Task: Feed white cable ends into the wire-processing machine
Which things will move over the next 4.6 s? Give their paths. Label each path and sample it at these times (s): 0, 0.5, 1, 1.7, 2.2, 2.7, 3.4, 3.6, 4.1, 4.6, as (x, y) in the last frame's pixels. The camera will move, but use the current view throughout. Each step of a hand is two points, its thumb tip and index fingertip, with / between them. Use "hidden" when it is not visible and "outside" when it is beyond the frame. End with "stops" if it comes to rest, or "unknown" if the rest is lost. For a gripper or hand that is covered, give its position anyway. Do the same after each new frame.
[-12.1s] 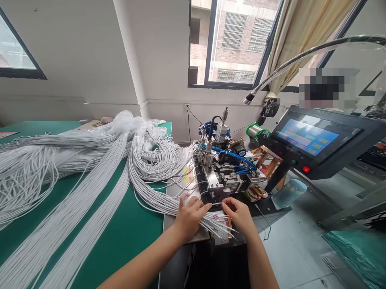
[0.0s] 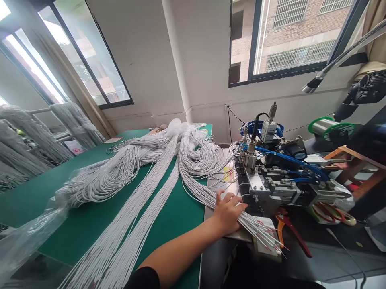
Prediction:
single white cable: hidden hidden hidden hidden hidden hidden hidden (248, 206) (254, 212) (254, 213)
left hand: (240, 215)/(247, 206) (240, 216)/(246, 206) (242, 215)/(248, 206) (246, 208)/(251, 206) (246, 217)/(249, 206) (239, 209)/(250, 205) (237, 211)/(252, 209) (233, 207)/(247, 202) (239, 210)/(247, 215) (237, 210)/(247, 214)

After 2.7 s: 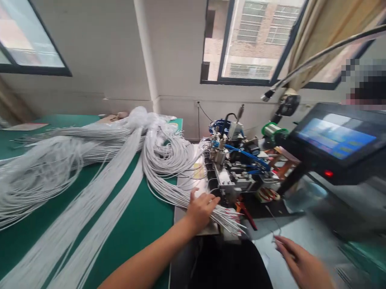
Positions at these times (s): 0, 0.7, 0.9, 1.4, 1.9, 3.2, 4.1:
left hand: (210, 205)/(219, 200) (208, 208)/(221, 204) (205, 204)/(218, 197) (211, 206)/(217, 209) (208, 206)/(217, 208) (209, 207)/(216, 199) (211, 202)/(217, 197)

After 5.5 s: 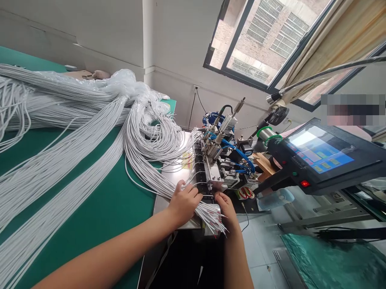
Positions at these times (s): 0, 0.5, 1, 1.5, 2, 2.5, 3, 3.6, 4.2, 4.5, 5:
single white cable: (206, 196) (202, 184) hidden hidden hidden hidden hidden hidden hidden hidden hidden
left hand: (192, 201)/(201, 197) (192, 203)/(203, 193) (195, 196)/(204, 190) (195, 198)/(203, 197) (192, 202)/(204, 197) (193, 203)/(203, 197) (194, 202)/(202, 198) (199, 197)/(206, 196) (198, 198)/(200, 201) (193, 200)/(205, 198) (195, 203)/(205, 196)
right hand: (215, 194)/(217, 202) (229, 200)/(225, 206) (218, 197)/(217, 197) (219, 197)/(216, 196) (216, 197)/(216, 199) (215, 194)/(218, 202) (220, 200)/(219, 209) (222, 206)/(220, 205) (221, 195)/(216, 194) (219, 198)/(217, 199) (216, 194)/(217, 201)

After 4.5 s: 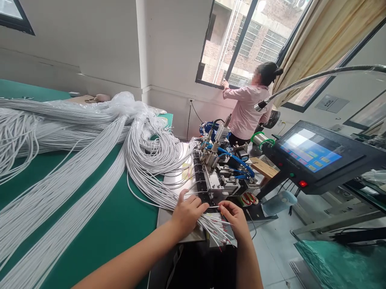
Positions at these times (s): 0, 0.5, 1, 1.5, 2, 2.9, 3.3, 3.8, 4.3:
single white cable: (212, 207) (210, 204) (209, 205) (206, 199) hidden hidden hidden hidden hidden
left hand: (194, 210)/(206, 207) (197, 212)/(206, 205) (196, 212)/(205, 206) (198, 213)/(205, 206) (197, 211)/(209, 204) (200, 213)/(209, 207) (199, 213)/(208, 207) (197, 215)/(207, 206) (197, 214)/(214, 205)
right hand: (220, 206)/(219, 207) (217, 202)/(219, 209) (219, 205)/(220, 213) (225, 218)/(224, 223) (223, 204)/(222, 209) (219, 203)/(219, 210) stops

